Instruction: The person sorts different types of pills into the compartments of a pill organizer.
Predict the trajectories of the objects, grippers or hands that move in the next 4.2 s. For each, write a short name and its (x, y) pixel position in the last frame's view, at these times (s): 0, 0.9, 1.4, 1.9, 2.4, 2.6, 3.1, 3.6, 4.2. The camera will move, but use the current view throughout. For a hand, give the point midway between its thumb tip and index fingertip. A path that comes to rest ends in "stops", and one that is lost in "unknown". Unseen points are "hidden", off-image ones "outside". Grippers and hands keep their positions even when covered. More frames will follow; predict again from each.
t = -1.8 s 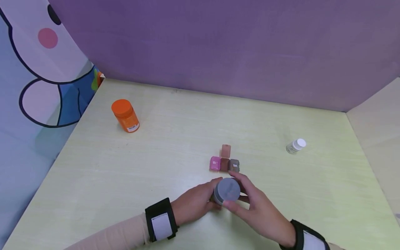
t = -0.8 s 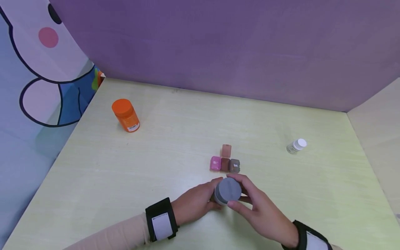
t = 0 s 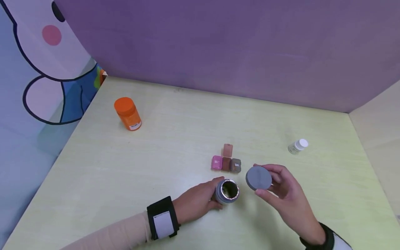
gray bottle cap with orange inside: (259, 178) (264, 208) (261, 211) stops
left hand: (224, 191) (223, 191) (223, 191) (222, 189) (220, 184) (219, 183) (219, 184) (211, 157) (216, 151)
right hand: (253, 176) (251, 208) (248, 210) (241, 188) (227, 187) (224, 186) (219, 188) stops

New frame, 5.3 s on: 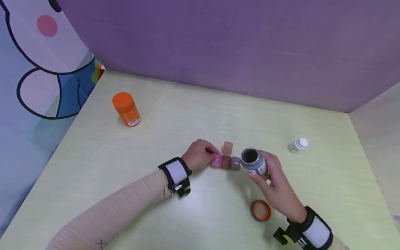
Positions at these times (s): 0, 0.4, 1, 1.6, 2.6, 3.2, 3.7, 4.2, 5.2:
gray pill bottle: (254, 162) (248, 161) (244, 161) (244, 161) (241, 160) (240, 160) (239, 160) (239, 160) (245, 160)
right hand: (246, 161) (243, 160) (238, 159) (237, 159) (236, 159) (235, 158) (234, 157) (234, 158) (238, 159)

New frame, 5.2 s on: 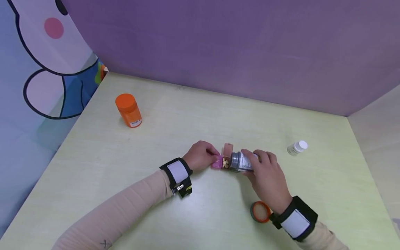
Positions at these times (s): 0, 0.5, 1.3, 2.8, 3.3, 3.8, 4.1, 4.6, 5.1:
gray pill bottle: (245, 161) (252, 163) (239, 181) (229, 196) stops
left hand: (215, 156) (215, 156) (216, 156) (216, 154) (213, 146) (216, 182) (222, 190) (228, 187) (230, 193)
right hand: (238, 161) (246, 161) (236, 176) (227, 191) (226, 191) (226, 191) (226, 191) (227, 192) (252, 195)

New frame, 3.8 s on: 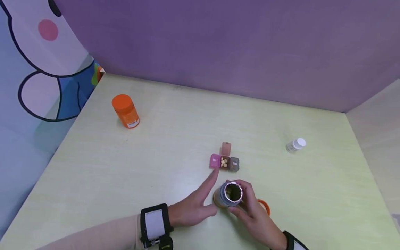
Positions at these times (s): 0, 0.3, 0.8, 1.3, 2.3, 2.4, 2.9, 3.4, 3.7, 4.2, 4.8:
gray bottle cap with orange inside: (264, 207) (264, 207) (264, 207) (264, 207) (257, 198) (258, 196) (250, 194) (236, 192) (229, 191) (229, 189) (228, 188)
left hand: (215, 182) (221, 190) (227, 186) (229, 192) stops
right hand: (225, 190) (225, 191) (226, 191) (251, 193) (255, 196) (255, 194) (249, 189) (234, 189) (226, 190) (223, 189) (229, 183)

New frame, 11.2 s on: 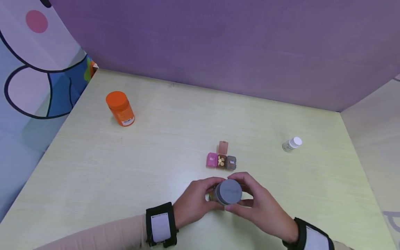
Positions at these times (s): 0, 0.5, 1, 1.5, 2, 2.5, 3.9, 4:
gray pill bottle: (217, 194) (217, 193) (217, 193) (217, 194) (217, 193) (218, 194) (256, 180) (265, 174)
gray bottle cap with orange inside: (230, 191) (230, 191) (230, 191) (230, 191) (230, 191) (231, 191) (270, 176) (280, 169)
left hand: (224, 190) (224, 190) (224, 190) (224, 189) (223, 189) (222, 190) (211, 155) (211, 155)
right hand: (222, 189) (222, 187) (223, 185) (223, 187) (224, 185) (222, 188) (260, 174) (269, 169)

